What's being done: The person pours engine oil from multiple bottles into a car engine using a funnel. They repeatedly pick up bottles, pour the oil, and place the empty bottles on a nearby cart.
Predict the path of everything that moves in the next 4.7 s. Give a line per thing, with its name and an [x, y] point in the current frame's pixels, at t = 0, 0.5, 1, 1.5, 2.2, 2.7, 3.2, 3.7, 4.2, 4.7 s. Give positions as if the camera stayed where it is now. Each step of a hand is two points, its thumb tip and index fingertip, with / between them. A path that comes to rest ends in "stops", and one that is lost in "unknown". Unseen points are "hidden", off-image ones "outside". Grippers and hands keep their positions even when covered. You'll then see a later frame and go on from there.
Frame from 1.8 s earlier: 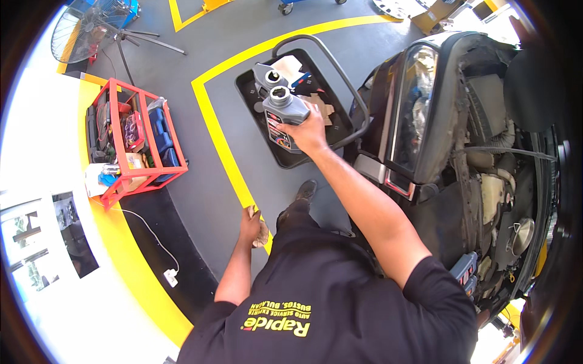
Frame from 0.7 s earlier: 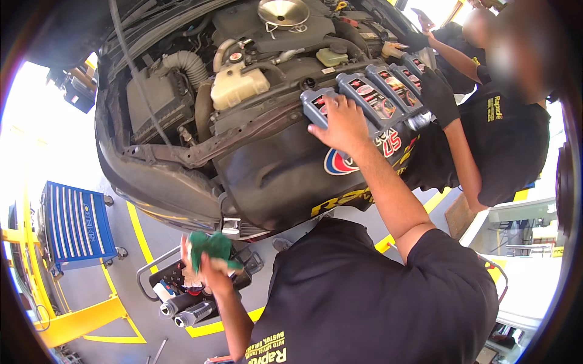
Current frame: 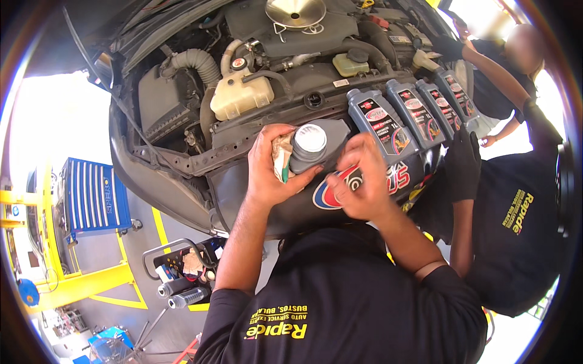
grey oil bottle: [319, 146] [296, 157] [311, 159] [309, 155] [343, 28] [332, 13] [335, 8] [335, 5] [333, 3] [331, 4]
green and beige rag: [282, 157] [275, 165] [286, 167] [275, 167] [254, 41] [281, 15] stops
left hand: [312, 163]/[286, 127] [301, 178]/[282, 139] [307, 180]/[288, 139] [301, 180]/[280, 160] [257, 24]/[228, 17] [281, 19]/[271, 5] stops
right hand: [328, 177]/[344, 168] [310, 184]/[318, 177] [339, 173]/[364, 142] [299, 184]/[308, 138] [338, 58]/[362, 32] [339, 32]/[349, 7] [347, 24]/outside [350, 21]/outside [349, 18]/outside [347, 19]/outside

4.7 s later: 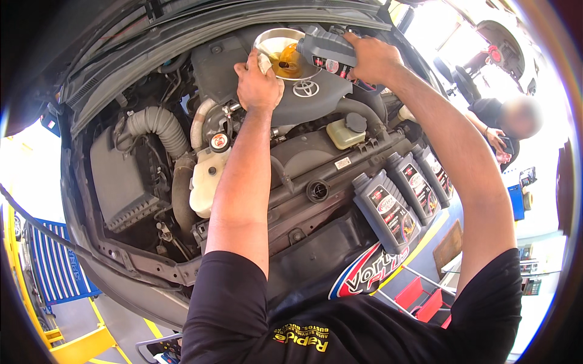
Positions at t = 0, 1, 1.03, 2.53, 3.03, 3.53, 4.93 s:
grey oil bottle: [334, 55] [335, 48] [335, 48] [335, 44] [341, 41] hidden [310, 28]
right hand: [353, 77]/[348, 39] [356, 67]/[345, 32] [356, 67]/[346, 32] [358, 54]/[338, 29] [366, 48]/[353, 25] [369, 47]/[361, 25] [330, 22]/[307, 17]

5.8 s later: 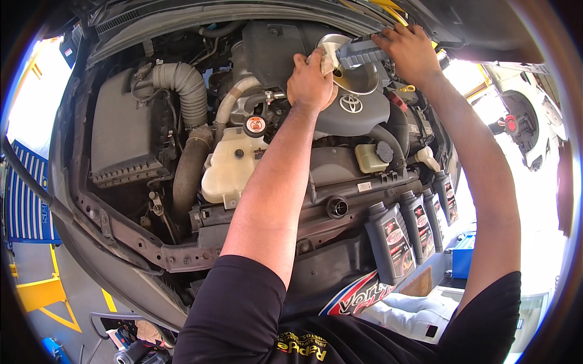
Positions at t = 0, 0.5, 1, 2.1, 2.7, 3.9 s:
grey oil bottle: [373, 52] [378, 56] [378, 60] [393, 82] [114, 330] [113, 336]
green and beige rag: [329, 60] [328, 63] [327, 64] [304, 183] [207, 361] outside
left hand: [327, 68]/[319, 52] [328, 68]/[321, 52] [327, 70]/[320, 53] [308, 191]/[280, 152] [206, 357]/[187, 355] outside
right hand: [399, 54]/[377, 36] [403, 57]/[382, 37] [400, 70]/[387, 48] [397, 92]/[395, 79] [134, 347]/[114, 319] [133, 341]/[115, 324]

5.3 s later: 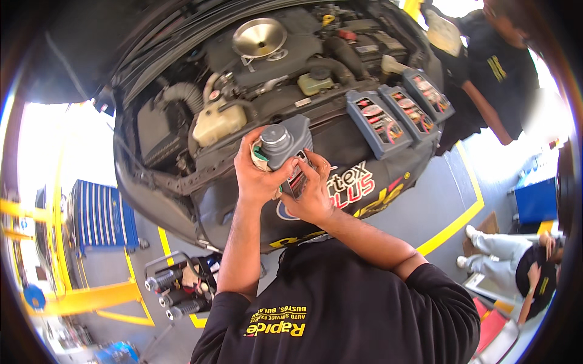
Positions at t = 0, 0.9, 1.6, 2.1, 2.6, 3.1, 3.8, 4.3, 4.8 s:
grey oil bottle: [289, 153] [277, 160] [279, 163] [295, 99] [296, 36] [293, 28] [288, 25] [282, 26] [289, 25]
green and beige rag: [261, 157] [254, 172] [249, 174] [226, 76] [252, 50] [250, 47] stops
left hand: [290, 159]/[266, 129] [271, 182]/[252, 152] [271, 182]/[248, 168] [235, 77]/[206, 57] [255, 51]/[244, 41] [252, 44]/[242, 37] stops
right hand: [281, 190]/[297, 160] [261, 157]/[262, 143] [281, 194]/[282, 152] [287, 128]/[311, 88] [303, 51]/[313, 28] [304, 40]/[301, 16] [298, 34]/[295, 16] [295, 35]/[288, 18] [300, 32]/[291, 15]

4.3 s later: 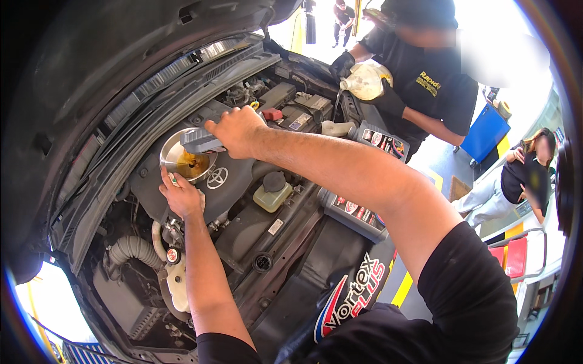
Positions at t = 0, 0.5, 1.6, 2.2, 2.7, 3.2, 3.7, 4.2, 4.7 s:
grey oil bottle: [211, 139] [216, 136] [213, 133] [213, 134] [210, 133] [207, 133] [206, 136] [208, 134] [194, 137]
right hand: [231, 147]/[216, 127] [236, 142]/[217, 122] [239, 134]/[217, 118] [236, 134]/[215, 118] [236, 132]/[211, 119] [230, 132]/[205, 122] [215, 136]/[198, 125] [210, 137]/[205, 128] [207, 129]/[199, 126]

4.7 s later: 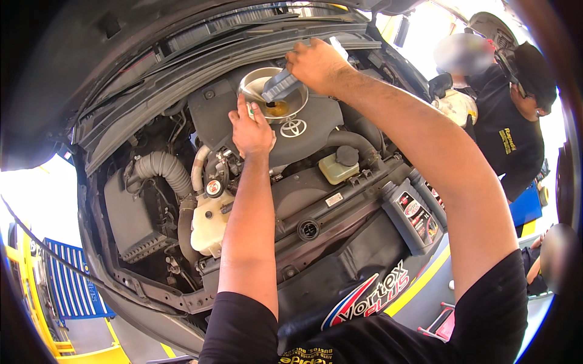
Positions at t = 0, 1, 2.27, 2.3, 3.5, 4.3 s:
grey oil bottle: [293, 76] [287, 57] [273, 64] [269, 68] [303, 80] [317, 88]
green and beige rag: [251, 111] [248, 112] [253, 108] [252, 110] [260, 104] [260, 121]
left hand: [255, 104]/[242, 95] [252, 103]/[239, 94] [259, 103]/[244, 94] [259, 102]/[244, 95] [263, 103]/[247, 93] [265, 114]/[242, 101]
right hand: [311, 74]/[302, 68] [288, 69]/[282, 63] [283, 62]/[275, 58] [279, 63]/[271, 59] [323, 82]/[308, 69] [322, 98]/[330, 79]

